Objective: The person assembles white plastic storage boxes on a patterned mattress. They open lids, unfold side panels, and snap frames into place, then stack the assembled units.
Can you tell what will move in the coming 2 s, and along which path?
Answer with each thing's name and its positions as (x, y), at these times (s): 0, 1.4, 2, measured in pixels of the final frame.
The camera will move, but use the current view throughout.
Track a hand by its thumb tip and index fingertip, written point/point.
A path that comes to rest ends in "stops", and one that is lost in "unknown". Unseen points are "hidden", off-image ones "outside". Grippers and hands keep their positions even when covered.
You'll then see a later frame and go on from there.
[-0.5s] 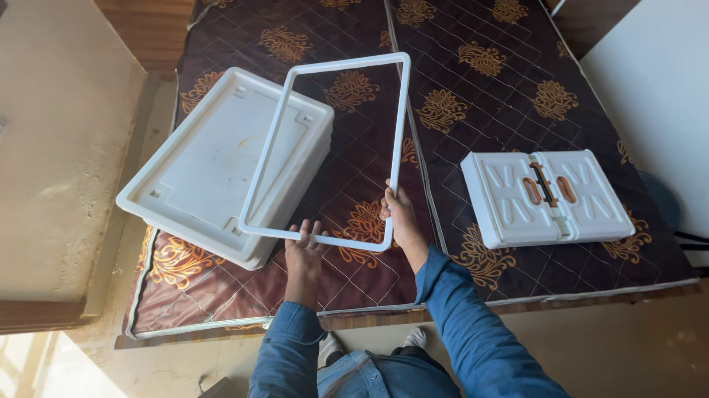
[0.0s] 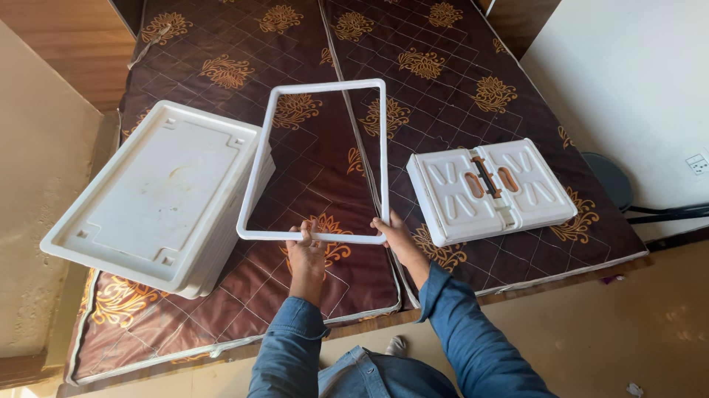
white rectangular plastic frame: (319, 161) (349, 195) (350, 195)
left hand: (306, 231)/(294, 227) (360, 262)/(347, 269) (329, 243)/(316, 240)
right hand: (374, 219)/(375, 216) (406, 244)/(412, 241) (385, 220)/(390, 216)

